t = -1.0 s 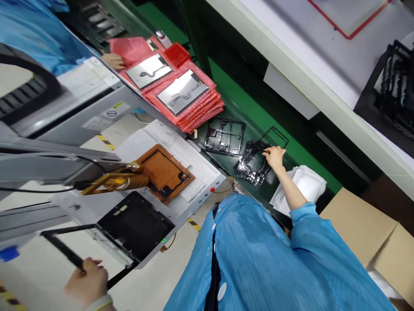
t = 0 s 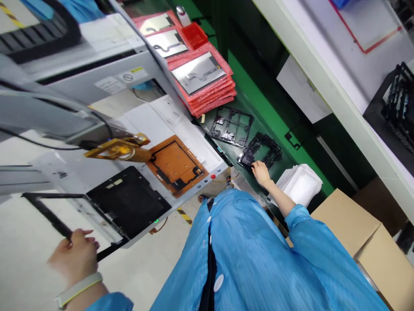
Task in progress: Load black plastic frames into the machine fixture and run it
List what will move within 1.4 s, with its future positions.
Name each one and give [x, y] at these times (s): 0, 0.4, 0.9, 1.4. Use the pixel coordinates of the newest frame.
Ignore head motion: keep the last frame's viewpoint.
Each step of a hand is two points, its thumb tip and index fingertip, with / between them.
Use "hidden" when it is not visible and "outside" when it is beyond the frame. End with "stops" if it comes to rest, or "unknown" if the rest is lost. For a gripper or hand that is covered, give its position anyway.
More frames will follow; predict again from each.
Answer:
black plastic frame: [259, 152] [201, 164] [132, 197] [134, 195]
black hinged fixture lid: [74, 225] [64, 228] [46, 238] [65, 227]
left hand: [87, 234]/[88, 236] [57, 239]/[80, 233] [62, 266]/[63, 255] [105, 247]/[100, 235]
right hand: [253, 168]/[252, 165] [204, 195]/[199, 193] [158, 215]/[154, 217] [167, 221]/[154, 219]

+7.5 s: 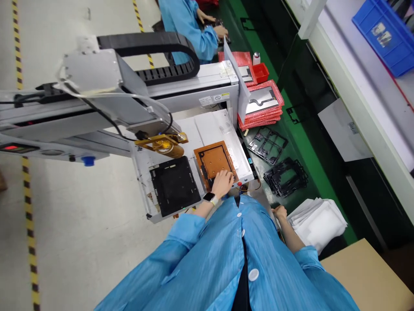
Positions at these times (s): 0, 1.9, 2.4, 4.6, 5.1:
black plastic frame: [215, 165] [232, 153] [190, 179] [275, 158] [298, 152]
orange hinged fixture lid: [215, 165] [201, 163] [200, 163] hidden hidden
left hand: [233, 177]/[233, 177] [222, 163]/[220, 171] [225, 161]/[222, 171] unknown
right hand: [272, 210]/[275, 211] [245, 188]/[236, 185] [232, 215]/[216, 211] [247, 199]/[242, 193] [260, 193]/[256, 187]

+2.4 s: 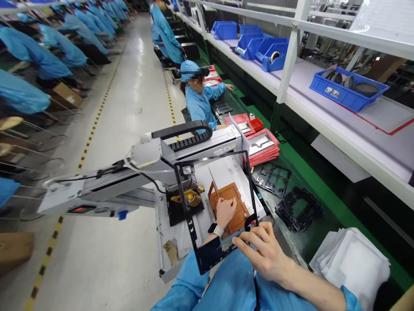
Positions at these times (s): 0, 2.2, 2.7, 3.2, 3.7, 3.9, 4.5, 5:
black plastic frame: [217, 207] [270, 186] [286, 179] [295, 173] [309, 185] [327, 196] [325, 181] [325, 181]
black plastic frame: hidden hidden hidden hidden hidden hidden [298, 204] [268, 195]
right hand: [247, 243]/[233, 241] [259, 228]/[254, 223] [269, 220]/[264, 215] [274, 208]/[271, 204] [295, 194]/[295, 194] [322, 202]/[321, 201] [288, 222]/[289, 218] [266, 219]/[263, 218]

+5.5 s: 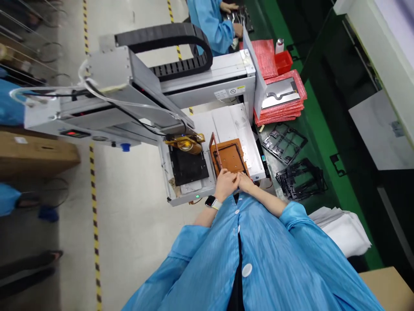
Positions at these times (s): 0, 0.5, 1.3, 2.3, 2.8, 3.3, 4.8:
orange hinged fixture lid: [216, 155] [217, 154] [217, 154] [228, 161] stops
left hand: [239, 175]/[237, 184] [240, 175]/[237, 184] [240, 174]/[238, 183] [251, 186]/[256, 180] [230, 200]/[230, 206] [220, 201]/[219, 208] [221, 201]/[219, 208]
right hand: [236, 181]/[234, 181] [239, 182]/[234, 181] [235, 180]/[233, 180] [281, 203]/[277, 202] [280, 200]/[282, 204] [281, 200]/[284, 203] [281, 199]/[285, 203]

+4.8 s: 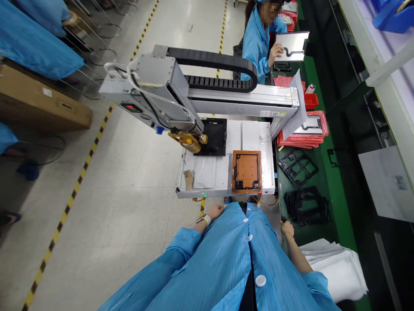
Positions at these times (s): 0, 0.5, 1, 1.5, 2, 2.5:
black hinged fixture lid: [211, 137] [211, 137] [211, 137] [211, 137] [211, 137] [209, 172]
left hand: [225, 207]/[222, 214] [225, 206]/[221, 213] [226, 207]/[222, 213] [226, 205]/[221, 210] [226, 177]/[222, 181] [225, 174]/[222, 176]
right hand: [282, 221]/[284, 226] [282, 221]/[285, 225] [281, 220]/[284, 226] [282, 221]/[285, 226] [282, 224]/[281, 228] [267, 205]/[265, 208]

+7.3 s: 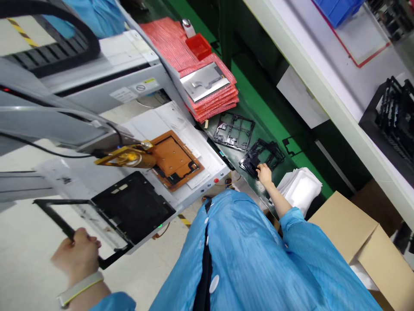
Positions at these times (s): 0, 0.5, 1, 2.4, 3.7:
black plastic frame: [260, 158] [203, 166] [136, 203] stops
black hinged fixture lid: [81, 231] hidden hidden [135, 202] [139, 204]
right hand: [258, 170]/[257, 168] [206, 193]/[203, 193] [155, 219]/[155, 219] [203, 207]/[200, 206] [253, 185]/[255, 186]

